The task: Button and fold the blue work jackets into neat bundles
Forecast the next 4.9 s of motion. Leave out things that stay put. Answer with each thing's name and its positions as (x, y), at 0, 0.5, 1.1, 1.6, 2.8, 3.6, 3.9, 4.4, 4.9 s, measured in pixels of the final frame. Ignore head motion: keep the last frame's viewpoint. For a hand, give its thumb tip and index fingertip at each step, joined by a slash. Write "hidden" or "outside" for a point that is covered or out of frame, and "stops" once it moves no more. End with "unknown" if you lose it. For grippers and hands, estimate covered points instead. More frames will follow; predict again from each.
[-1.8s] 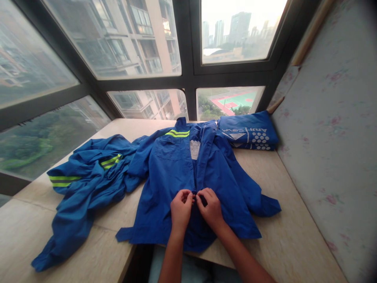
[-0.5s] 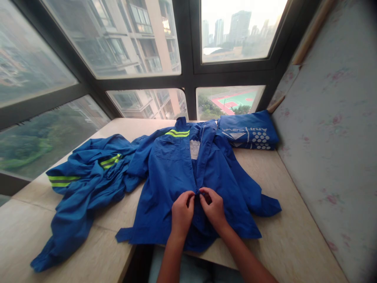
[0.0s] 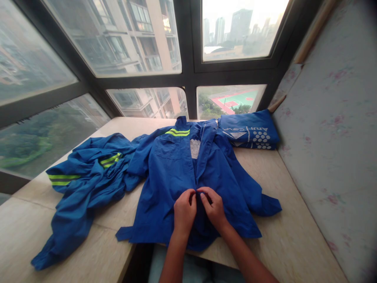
blue work jacket with neon stripes: (196, 183) (196, 183) (196, 184) (196, 184) (199, 197) stops
left hand: (193, 195)/(197, 193) (197, 192)/(196, 194) (196, 195)/(197, 195) (196, 195)/(196, 194) (195, 185)/(196, 181) (195, 180)/(195, 180) (191, 181)/(190, 180) (194, 182)/(194, 181) (197, 183)/(198, 182)
right hand: (203, 195)/(198, 191) (202, 196)/(197, 192) (200, 195)/(197, 193) (203, 193)/(199, 191) (204, 181)/(206, 172) (199, 183)/(200, 177) (205, 183)/(202, 177) (203, 185)/(202, 184) (203, 185)/(201, 181)

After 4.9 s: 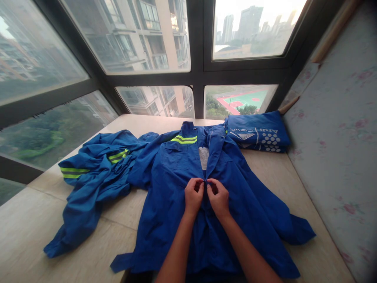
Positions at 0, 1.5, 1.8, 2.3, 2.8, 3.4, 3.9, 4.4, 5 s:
left hand: (203, 183)/(204, 182) (202, 182)/(202, 181) (203, 185)/(203, 182) (201, 184)/(201, 182) (203, 186)/(205, 182) (200, 161)/(200, 160) (196, 159)/(197, 160) stops
right hand: (209, 185)/(207, 181) (208, 186)/(205, 179) (207, 184)/(205, 180) (207, 182)/(202, 178) (209, 182)/(206, 182) (205, 155)/(207, 155) (201, 162)/(198, 161) stops

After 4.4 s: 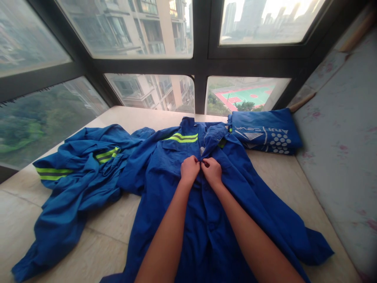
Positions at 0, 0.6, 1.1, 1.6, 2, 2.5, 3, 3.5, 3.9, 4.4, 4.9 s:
left hand: (197, 162)/(198, 162) (197, 160)/(198, 161) (198, 163)/(200, 162) (198, 163)/(200, 162) (199, 160)/(200, 161) (197, 161)/(198, 160) (197, 163)/(199, 161) (196, 162)/(197, 159) (195, 163)/(195, 159) (196, 167)/(197, 163) (197, 149)/(196, 147)
right hand: (203, 163)/(200, 161) (202, 164)/(199, 161) (202, 163)/(200, 159) (204, 163)/(201, 160) (204, 164)/(200, 160) (204, 164)/(200, 159) (201, 163)/(200, 162) (199, 159)/(199, 162) (203, 158)/(202, 162) (207, 170)/(202, 165) (212, 144)/(212, 144)

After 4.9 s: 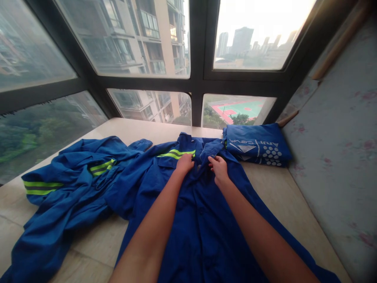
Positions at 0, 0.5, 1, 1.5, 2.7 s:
left hand: (195, 161)/(194, 159) (191, 155)/(189, 158) (191, 156)/(192, 156) (190, 155)/(191, 155) (191, 152)/(192, 153)
right hand: (209, 156)/(209, 157) (193, 154)/(191, 154) (194, 155)/(193, 154) (195, 155)/(193, 155) (195, 158)/(191, 153)

